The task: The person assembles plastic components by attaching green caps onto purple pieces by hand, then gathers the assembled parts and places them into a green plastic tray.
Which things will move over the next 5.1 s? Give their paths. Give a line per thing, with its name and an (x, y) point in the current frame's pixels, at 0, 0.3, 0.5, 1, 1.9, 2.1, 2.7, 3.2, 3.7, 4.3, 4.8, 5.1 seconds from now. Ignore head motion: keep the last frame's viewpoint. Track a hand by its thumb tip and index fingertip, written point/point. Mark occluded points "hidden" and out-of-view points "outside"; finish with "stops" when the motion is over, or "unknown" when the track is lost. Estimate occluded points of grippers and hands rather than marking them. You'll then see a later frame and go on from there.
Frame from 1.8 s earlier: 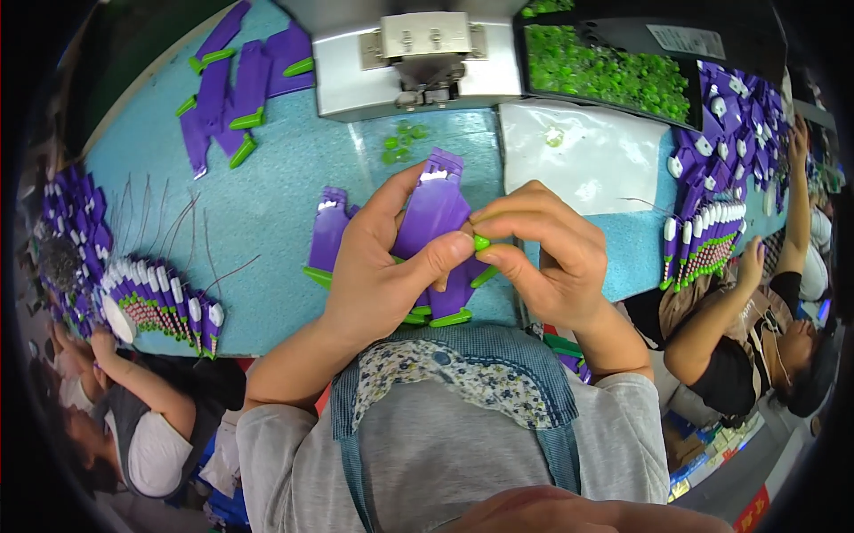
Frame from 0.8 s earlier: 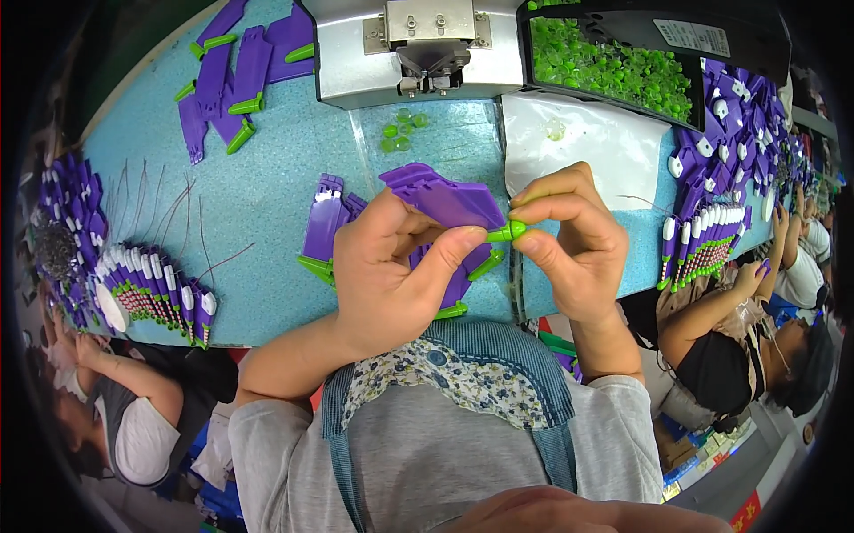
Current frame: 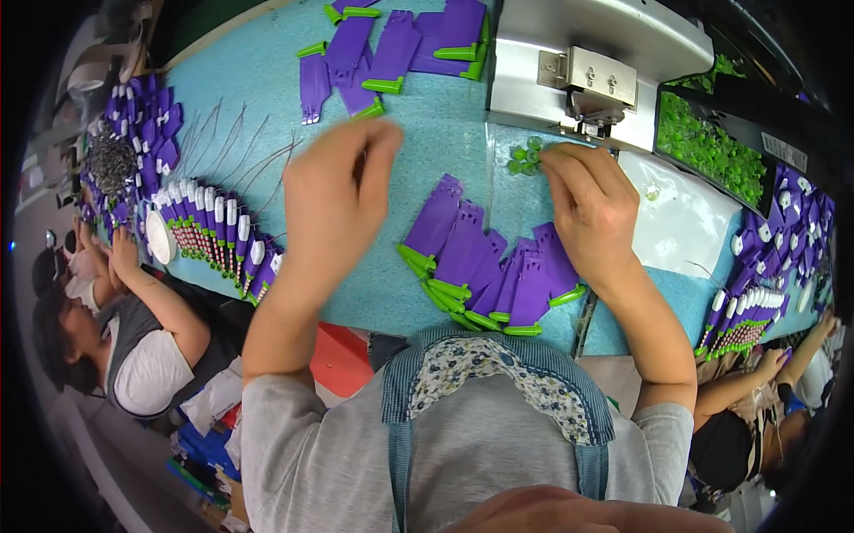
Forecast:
purple fin with green tip: (392, 52) (388, 50) (379, 69) (544, 207) (579, 230) (579, 241) (484, 253) (484, 253) hidden hidden hidden hidden
purple fin with green tip: (460, 27) (460, 27) (460, 27) (460, 27) (460, 27) (460, 27) (460, 27) (445, 18) (520, 211) (561, 204) (563, 211) (562, 225)
small green cap: hidden (588, 190) (596, 214) (578, 266) (635, 263) (606, 272) hidden hidden hidden hidden hidden hidden
small green cap: hidden hidden hidden hidden hidden hidden hidden (525, 166) (573, 255) (653, 194) (646, 237) (612, 266)
left hand: (394, 143)/(387, 139) (397, 73)/(359, 67) (418, 96)/(398, 90) (567, 258)/(558, 224) (580, 259)/(575, 229) (578, 270)/(574, 242) (439, 258)/(439, 251) (423, 34)/(407, 45) (553, 256)/(539, 219) (560, 219)/(565, 214) (579, 246)/(575, 215) (580, 262)/(575, 232)
right hand: (554, 169)/(551, 159) (583, 196)/(584, 179) (585, 226)/(594, 202) (570, 274)/(590, 243) (629, 265)/(637, 248) (598, 278)/(610, 264) (535, 184)/(532, 171) (541, 191)/(542, 176) (560, 269)/(580, 236) (657, 206)/(666, 194) (636, 248)/(646, 230) (603, 274)/(613, 255)

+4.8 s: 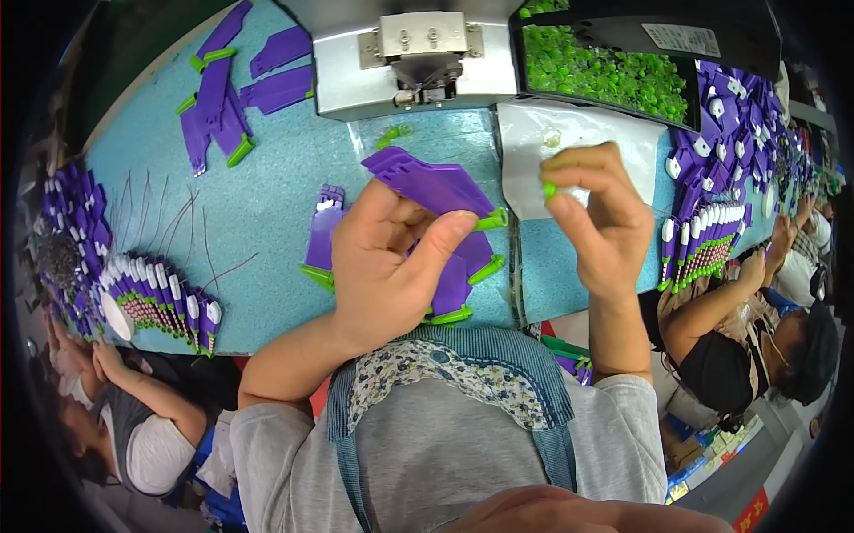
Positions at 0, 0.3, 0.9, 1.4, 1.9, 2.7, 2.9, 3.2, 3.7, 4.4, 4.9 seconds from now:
purple fin with green tip: (434, 188) (439, 203) (356, 242) (362, 249) hidden hidden hidden hidden hidden hidden hidden
purple fin with green tip: (279, 91) (279, 91) (279, 91) (285, 93) (380, 198) (437, 180) (434, 191) (441, 209) (340, 220) (371, 259) hidden
purple fin with green tip: (280, 51) (280, 51) (280, 51) (280, 51) (280, 51) (280, 51) (280, 51) (280, 51) (280, 51) (274, 60) (409, 199)
small green cap: (548, 189) (515, 230) hidden hidden hidden hidden hidden hidden hidden hidden hidden
small green cap: hidden hidden (398, 157) (455, 168) (461, 231) (552, 135) (554, 181) (510, 233) hidden hidden hidden
left hand: (466, 220)/(453, 188) (471, 235)/(457, 207) (325, 256)/(318, 235) (315, 74)/(304, 76) (434, 236)/(353, 143) (451, 219)/(453, 188) (465, 228)/(454, 195) (470, 241)/(460, 214) (328, 244)/(319, 221) (284, 63)/(281, 56) (451, 224)/(416, 161)
right hand: (540, 204)/(546, 181) (508, 241)/(513, 218) (421, 170)/(416, 159) (456, 180)/(442, 155) (460, 238)/(460, 202) (560, 145)/(565, 132) (546, 194)/(553, 176) (506, 244)/(512, 218) (447, 178)/(439, 159) (479, 170)/(463, 151) (467, 239)/(468, 213)

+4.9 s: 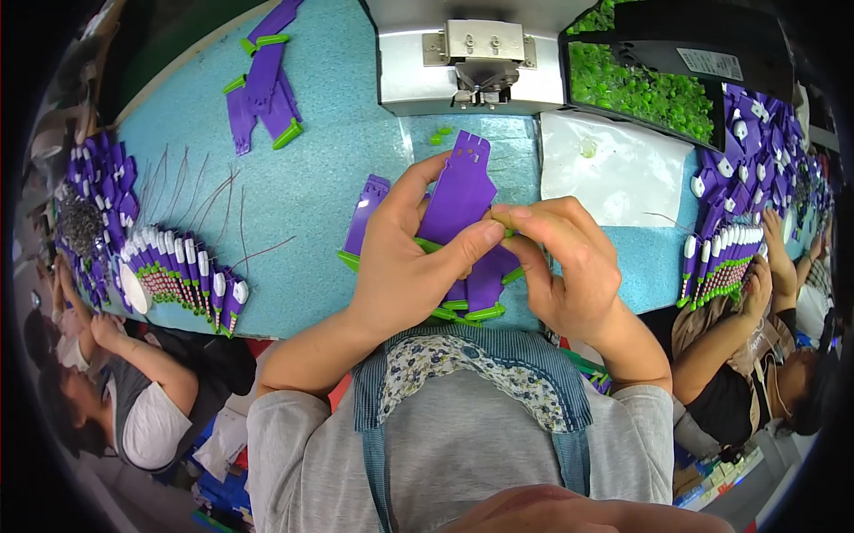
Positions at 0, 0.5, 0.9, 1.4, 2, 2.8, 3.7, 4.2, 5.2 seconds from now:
purple fin with green tip: (456, 195) (470, 178) (484, 184) (482, 209) (424, 248) hidden hidden hidden hidden
purple fin with green tip: (263, 75) (263, 75) (263, 75) (263, 75) (263, 75) (453, 189) (480, 189) (492, 202) (419, 251)
small green cap: (506, 231) (595, 153) (593, 187) (532, 249) hidden hidden hidden hidden hidden
small green cap: hidden hidden hidden (455, 140) (480, 172) (521, 228) (602, 154) (550, 232) hidden
small green cap: hidden hidden hidden (436, 138) (436, 138) (436, 138) (436, 138) (436, 138) (490, 205)
left hand: (495, 221)/(465, 160) (483, 194)/(490, 191) (510, 223)/(504, 182) (510, 244)/(503, 214) (312, 169)/(311, 167) (485, 223)/(443, 143) (507, 226)/(501, 192) (516, 237)/(506, 206) (301, 129)/(290, 129)
right hand: (508, 238)/(515, 210) (595, 166)/(604, 152) (584, 199)/(595, 181) (526, 259)/(536, 248) (462, 152)/(457, 145) (510, 236)/(515, 209) (599, 167)/(608, 154) (536, 247)/(544, 230) (494, 188)/(487, 168)

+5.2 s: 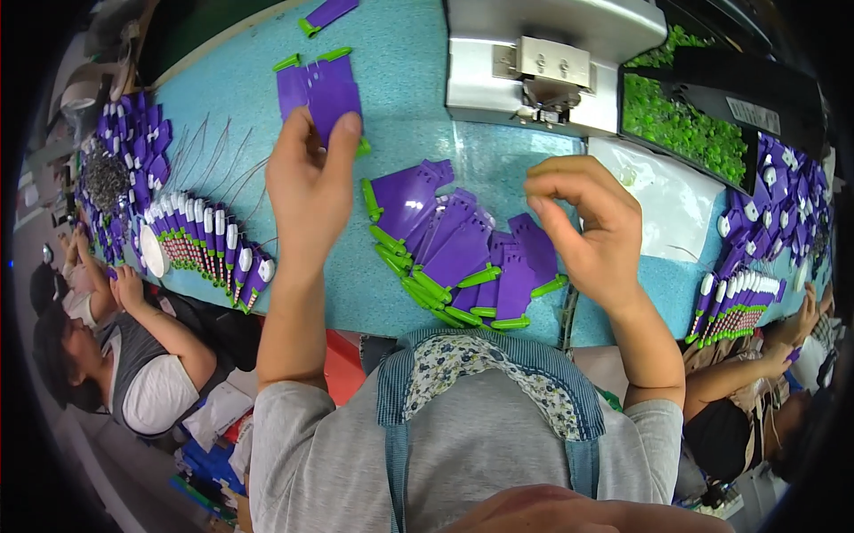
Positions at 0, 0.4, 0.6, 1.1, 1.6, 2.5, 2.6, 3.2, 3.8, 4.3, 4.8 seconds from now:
purple fin with green tip: (336, 107) (503, 202) (515, 201) (513, 198) (526, 216) (460, 254) (460, 254) hidden hidden hidden hidden
purple fin with green tip: (338, 68) (338, 68) (338, 68) (338, 68) (338, 68) (337, 83) (336, 83) (473, 168) (531, 206) (532, 193) (540, 213)
small green cap: (535, 219) (557, 257) (563, 256) (636, 176) (601, 254) hidden hidden hidden hidden hidden hidden
small green cap: hidden hidden hidden hidden hidden hidden hidden (694, 171) (572, 258) (638, 176) (617, 254)
left hand: (353, 118)/(340, 116) (541, 249)/(527, 218) (552, 246)/(540, 216) (537, 231)/(543, 206) (559, 253)/(553, 225) (351, 87)/(322, 93) (350, 84)/(319, 90) (455, 186)/(455, 148) (564, 252)/(552, 232) (543, 220)/(547, 207) (567, 253)/(563, 225)
right hand: (537, 202)/(535, 183) (548, 262)/(574, 237) (553, 264)/(569, 243) (636, 185)/(644, 177) (589, 266)/(597, 245) (670, 109)/(679, 87) (670, 108)/(678, 85) (687, 178)/(695, 156) (569, 271)/(589, 242) (637, 190)/(646, 180) (608, 262)/(617, 241)

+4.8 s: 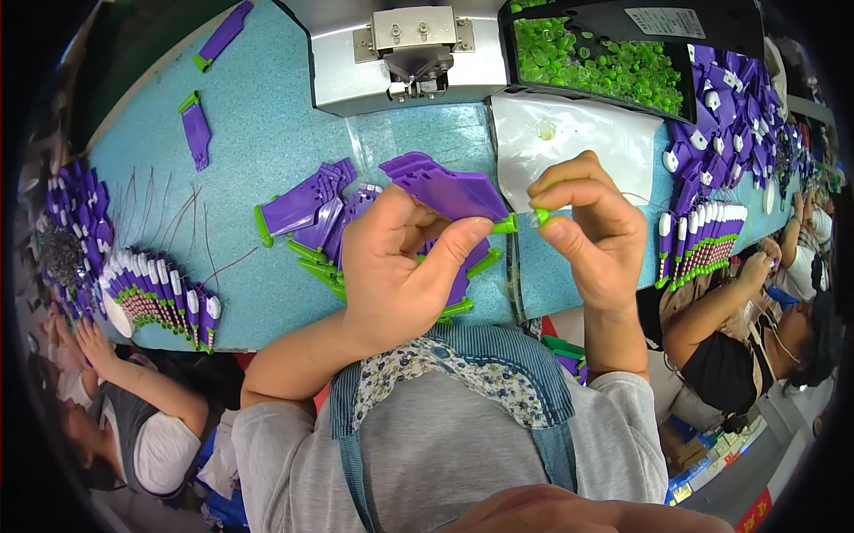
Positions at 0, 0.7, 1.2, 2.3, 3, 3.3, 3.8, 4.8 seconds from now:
purple fin with green tip: (450, 191) (409, 194) (389, 247) hidden hidden hidden hidden hidden
purple fin with green tip: (196, 131) (196, 131) (196, 131) (425, 185) (430, 186) (445, 193) (419, 199) (380, 249)
purple fin with green tip: (223, 36) (223, 36) (223, 36) (223, 36) (223, 36) (223, 36) (223, 36) (245, 96)
small green cap: (540, 216) (458, 249) hidden hidden hidden hidden hidden hidden
small green cap: hidden hidden hidden (472, 242) (551, 138) (536, 226) (464, 254) hidden
left hand: (479, 226)/(469, 198) (411, 231)/(399, 191) (233, 159)/(227, 159) (456, 231)/(443, 200) (456, 227)/(444, 189) (475, 233)/(461, 197) (421, 241)/(422, 207) (264, 111)/(261, 97)
right hand: (532, 226)/(537, 202) (512, 222)/(526, 208) (621, 50)/(616, 33) (477, 249)/(490, 223) (561, 150)/(567, 137) (526, 244)/(531, 216) (501, 231)/(512, 220) (611, 154)/(607, 127)

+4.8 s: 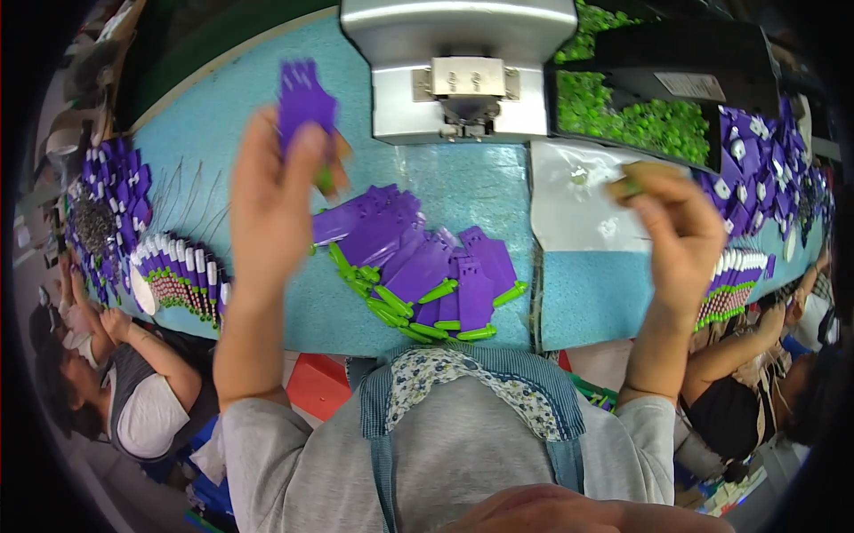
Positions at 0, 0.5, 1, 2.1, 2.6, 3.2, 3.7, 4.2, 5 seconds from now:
purple fin with green tip: (306, 117) (458, 240) (467, 220) (483, 244) hidden hidden hidden hidden hidden
small green cap: (627, 189) (507, 286) (588, 173) (520, 280) hidden hidden hidden hidden hidden
bunch of purple fins with green tips: (418, 263) (418, 263) (418, 263) (418, 263) (431, 277) (419, 289) (416, 287) (479, 369) (556, 467)
left hand: (323, 133)/(318, 118) (495, 280)/(489, 252) (473, 243)/(484, 237) (492, 270)/(484, 248) (403, 268)/(375, 219) (423, 299)/(401, 242) (403, 296)/(387, 248) (453, 391)/(453, 343) (541, 478)/(563, 481)
right hand: (637, 202)/(636, 176) (507, 299)/(515, 270) (593, 184)/(599, 173) (517, 292)/(525, 280) (498, 312)/(523, 274) (447, 314)/(445, 304) (426, 287)/(413, 262) (488, 393)/(473, 342) (540, 470)/(549, 455)

